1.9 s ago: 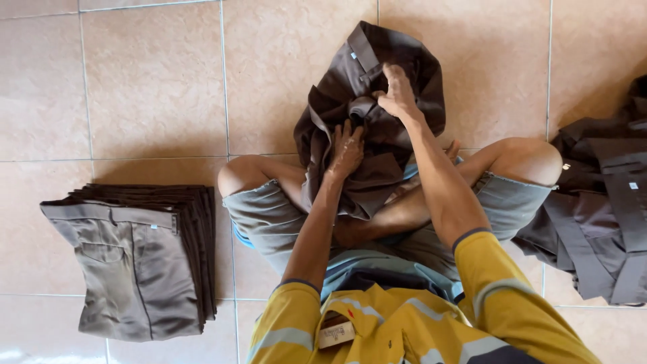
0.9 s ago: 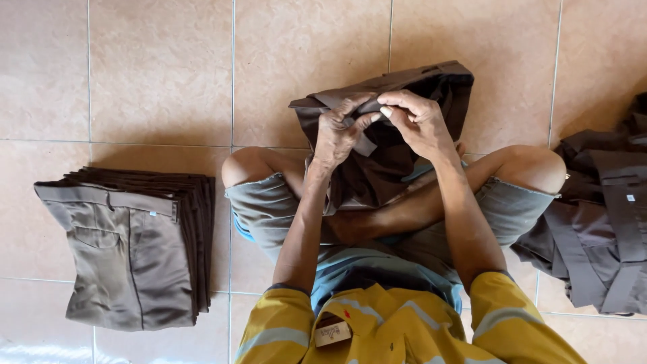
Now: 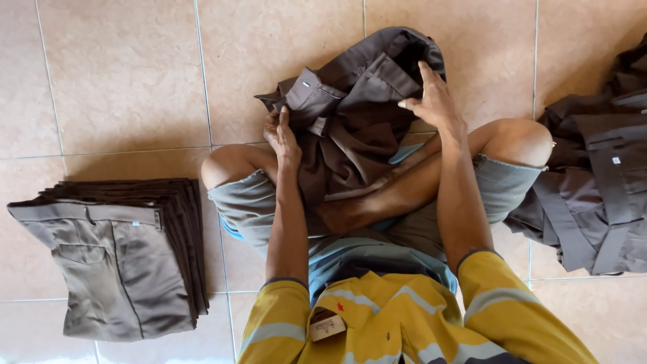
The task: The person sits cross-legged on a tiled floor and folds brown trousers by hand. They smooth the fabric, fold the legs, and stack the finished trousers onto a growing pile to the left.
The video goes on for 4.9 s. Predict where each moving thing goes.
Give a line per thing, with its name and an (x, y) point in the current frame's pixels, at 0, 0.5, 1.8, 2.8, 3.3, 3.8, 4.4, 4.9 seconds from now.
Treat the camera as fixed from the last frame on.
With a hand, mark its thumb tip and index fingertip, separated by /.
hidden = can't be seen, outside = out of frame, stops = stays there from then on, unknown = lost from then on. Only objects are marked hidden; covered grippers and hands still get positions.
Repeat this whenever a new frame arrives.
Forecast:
brown trousers: (354, 113) (365, 101) (366, 114) (359, 120) (307, 80) (348, 70) (355, 68) (353, 67)
left hand: (283, 108)/(283, 108) (321, 48)/(319, 38) (327, 63)/(322, 58) (359, 85)/(354, 71) (206, 69)/(198, 74) (215, 92)/(211, 99) (213, 104)/(209, 117) (215, 105)/(209, 113)
right hand: (402, 103)/(422, 62) (407, 90)/(420, 76) (401, 97)/(402, 87) (371, 77)/(364, 58) (349, 127)/(336, 127) (327, 154)/(317, 123) (412, 94)/(441, 97) (440, 73)/(455, 58)

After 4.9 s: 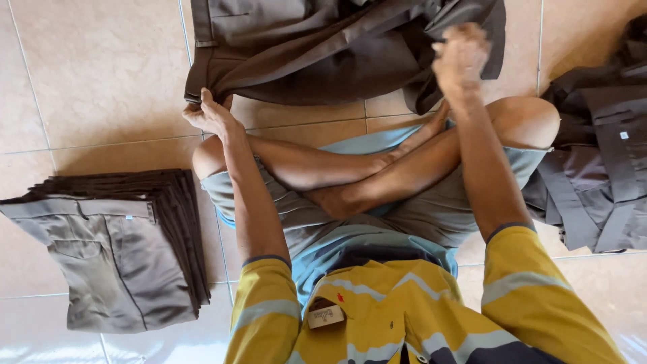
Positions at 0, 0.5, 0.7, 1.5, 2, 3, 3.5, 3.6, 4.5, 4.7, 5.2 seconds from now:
brown trousers: (349, 45) (349, 48) (343, 54) (348, 54) (350, 34) outside (308, 32) (305, 35) (305, 57) (303, 59) (321, 39)
left hand: (204, 91)/(198, 100) (204, 92)/(200, 101) (199, 94)/(199, 104) (196, 95)/(198, 108) (203, 94)/(201, 103) outside outside outside (193, 106)/(188, 82) (196, 98)/(190, 77) (241, 73)/(236, 53)

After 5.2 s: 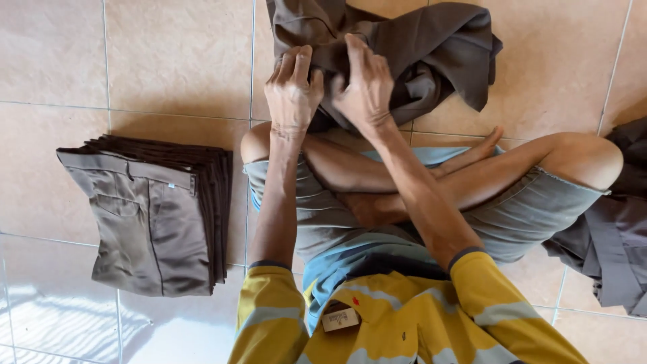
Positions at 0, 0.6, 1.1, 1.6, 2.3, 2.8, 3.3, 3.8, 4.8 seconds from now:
brown trousers: (389, 51) (386, 45) (375, 34) (371, 43) (368, 50) (377, 21) (410, 20) (393, 40) (350, 43)
left hand: (306, 70)/(308, 51) (347, 57)/(340, 45) (300, 35)/(300, 28) (297, 45)/(290, 48) (312, 48)/(310, 37) (299, 31)/(296, 16) (321, 81)/(317, 61) (300, 91)/(306, 77) (294, 104)/(296, 93)
right hand: (345, 75)/(354, 37) (351, 85)/(374, 67) (368, 66)/(384, 42) (389, 53)/(412, 52) (337, 79)/(377, 49) (464, 30)/(468, 23) (514, 65)/(536, 18) (434, 118)/(435, 81) (482, 62)/(512, 60)

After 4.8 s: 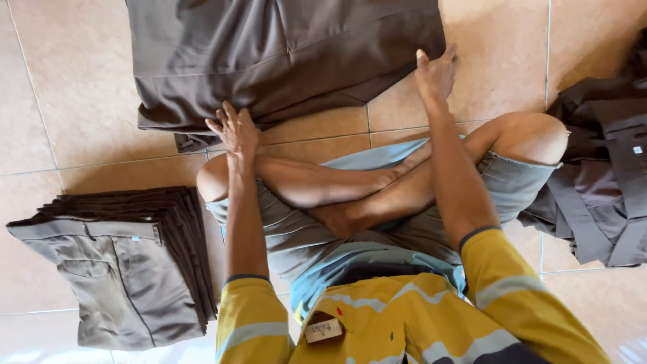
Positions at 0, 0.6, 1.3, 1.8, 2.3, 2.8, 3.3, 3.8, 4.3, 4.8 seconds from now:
brown trousers: (288, 56) (264, 63) (284, 72) (294, 78) (280, 71) (281, 65) (292, 64) (284, 64) (288, 61) (280, 59)
left hand: (246, 126)/(246, 114) (272, 83)/(272, 104) (214, 102)/(231, 111) (255, 95)/(242, 78) (211, 86)/(210, 83) (377, 91)/(383, 64) (297, 116)/(288, 85) (274, 93)/(276, 90) (299, 109)/(281, 91) (292, 102)/(250, 82)
right hand: (422, 52)/(451, 44) (334, 86)/(320, 78) (410, 10)/outside (362, 110)/(386, 76) (370, 96)/(397, 64) (450, 40)/(405, 32) (427, 58)/(439, 53) (431, 72)/(438, 71) (442, 70)/(453, 71) (431, 54)/(447, 50)

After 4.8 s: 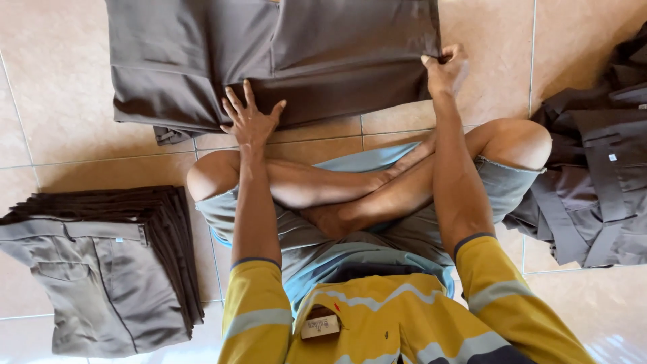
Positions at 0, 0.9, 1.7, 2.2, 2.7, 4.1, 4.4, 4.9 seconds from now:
brown trousers: (275, 59) (282, 57) (282, 58) (282, 52) (281, 64) (302, 52) (304, 52) (281, 54)
left hand: (286, 103)/(244, 81) (299, 103)/(253, 76) (301, 96)/(256, 74) (316, 108)/(277, 76) (317, 111)/(285, 81) (334, 138)/(329, 112) (318, 121)/(316, 107) (301, 104)/(293, 95)
right hand: (423, 59)/(438, 55) (435, 59)/(443, 64) (436, 60)/(442, 75) (352, 88)/(360, 56) (434, 69)/(447, 70) (464, 53)/(486, 43) (386, 75)/(406, 58) (364, 54)/(361, 57)

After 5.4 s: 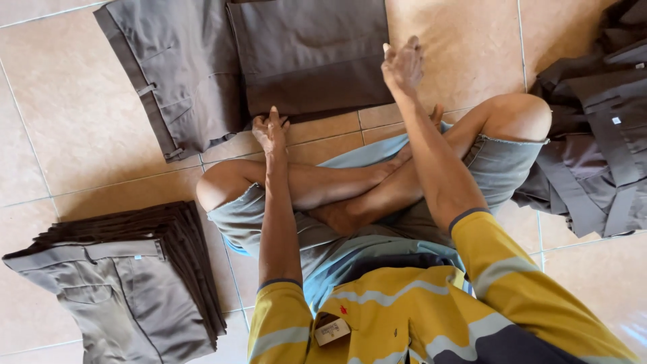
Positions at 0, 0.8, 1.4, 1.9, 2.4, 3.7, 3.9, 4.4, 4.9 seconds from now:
brown trousers: (253, 61) (309, 56) (314, 51) (316, 50) (327, 53) (316, 62) (315, 63) (309, 58) (318, 53)
left hand: (272, 108)/(272, 116) (318, 92)/(311, 95) (319, 73)/(318, 77) (321, 72)/(318, 74) (329, 87)/(327, 75) (353, 128)/(355, 125) (290, 103)/(275, 103) (270, 106)/(240, 112) (282, 78)/(276, 64)
right hand: (385, 46)/(402, 45) (455, 34)/(466, 37) (458, 35)/(467, 37) (456, 30)/(466, 34) outside/(492, 10) (382, 66)/(393, 63) (384, 64)/(403, 53) (343, 81)/(356, 48) (332, 17)/(338, 8)

